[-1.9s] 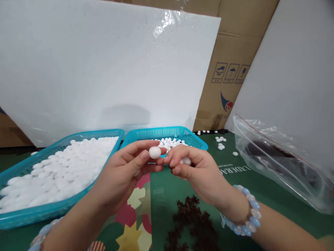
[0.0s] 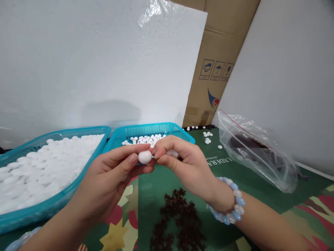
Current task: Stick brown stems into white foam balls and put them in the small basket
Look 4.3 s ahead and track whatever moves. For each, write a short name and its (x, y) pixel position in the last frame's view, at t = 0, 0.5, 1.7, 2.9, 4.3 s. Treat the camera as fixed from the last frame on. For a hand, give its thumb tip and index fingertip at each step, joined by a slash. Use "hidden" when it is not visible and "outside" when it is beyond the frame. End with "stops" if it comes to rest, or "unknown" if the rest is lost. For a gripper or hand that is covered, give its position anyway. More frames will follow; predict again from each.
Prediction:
white foam ball: (145, 157) (145, 160) (145, 164) (150, 176) (150, 200)
handful of white foam balls with stems: (173, 153) (175, 157) (178, 161) (176, 165) hidden
left hand: (147, 156)/(148, 147) (147, 159)/(147, 148) (143, 163)/(150, 154) (141, 170)/(161, 166) unknown
right hand: (156, 155)/(158, 165) (156, 159)/(160, 172) (156, 165)/(161, 182) (156, 174)/(168, 188) unknown

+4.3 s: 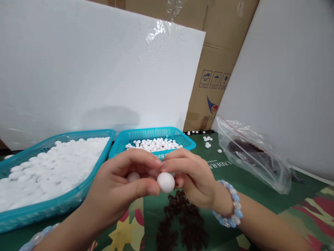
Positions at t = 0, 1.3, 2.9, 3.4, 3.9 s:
white foam ball: (166, 182) (165, 173) hidden hidden hidden
white foam ball: (134, 177) hidden hidden hidden (143, 164)
small brown stem: hidden hidden hidden (169, 194) (166, 178)
left hand: (160, 182)/(161, 165) (158, 162)/(154, 165) unknown
right hand: (177, 179)/(159, 181) (157, 155)/(160, 164) (176, 178)/(175, 178) (173, 197)/(173, 200) (162, 179)/(168, 183)

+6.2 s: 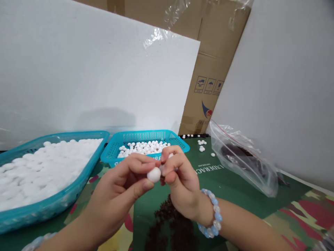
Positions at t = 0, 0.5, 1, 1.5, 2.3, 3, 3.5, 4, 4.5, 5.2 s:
white foam ball: (153, 175) (156, 180) (163, 198) (165, 202) (160, 208) (151, 164) hidden hidden hidden hidden
handful of white foam balls with stems: (170, 158) (168, 163) (173, 174) (173, 176) (174, 182) (163, 169) (153, 168) (164, 165) (162, 159) (158, 173)
left hand: (153, 177)/(159, 173) (154, 184)/(158, 191) (156, 200)/(160, 216) (160, 200)/(171, 225) (154, 206)/(152, 231) (151, 170)/(151, 171) (158, 187)/(164, 183) (165, 195)/(173, 185) (162, 190)/(167, 190) (155, 172)/(162, 167)
right hand: (171, 177)/(163, 182) (169, 184)/(164, 187) (171, 207)/(170, 201) (171, 217)/(174, 204) (162, 227)/(171, 211) (153, 158)/(148, 154) (147, 152)/(143, 165) (158, 149)/(156, 159) (158, 148)/(152, 145) (156, 157)/(145, 155)

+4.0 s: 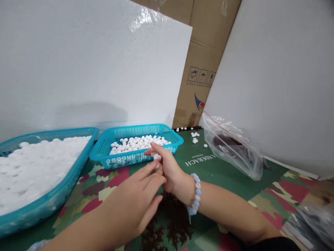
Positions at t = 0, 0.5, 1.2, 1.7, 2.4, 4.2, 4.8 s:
handful of white foam balls with stems: (157, 160) (155, 154) (152, 169) (150, 168) (150, 165) (152, 168) (153, 169)
left hand: (159, 190)/(168, 179) (156, 186)/(162, 185) (148, 168)/(155, 162) (145, 166)/(153, 161) (146, 166)/(152, 171) (154, 178)/(157, 178) (148, 180)/(154, 178)
right hand: (150, 144)/(149, 155) (151, 144)/(144, 141) (149, 153)/(137, 152) (153, 156)/(138, 144) (146, 160)/(140, 142) unknown

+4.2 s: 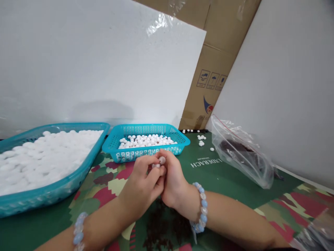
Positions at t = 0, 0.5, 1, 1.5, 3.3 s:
handful of white foam balls with stems: (160, 162) (162, 163) (163, 165) (167, 150) (173, 173)
left hand: (162, 172)/(165, 172) (155, 173)/(161, 172) (156, 170)/(160, 174) (164, 162)/(157, 157) unknown

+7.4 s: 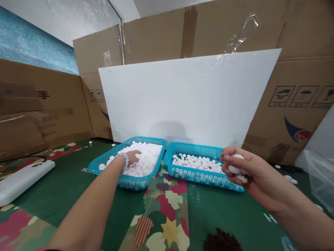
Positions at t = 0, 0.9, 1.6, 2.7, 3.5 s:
handful of white foam balls with stems: (237, 168) (223, 216) (242, 193) (257, 173) (265, 170)
white foam ball: hidden hidden (217, 159) (223, 165) (224, 159)
small brown stem: hidden (220, 229) (231, 204) (238, 179) (238, 169)
right hand: (221, 156)/(226, 161) (224, 230)/(220, 230) (229, 203)/(230, 207) (239, 179)/(243, 182) (238, 166)/(243, 176)

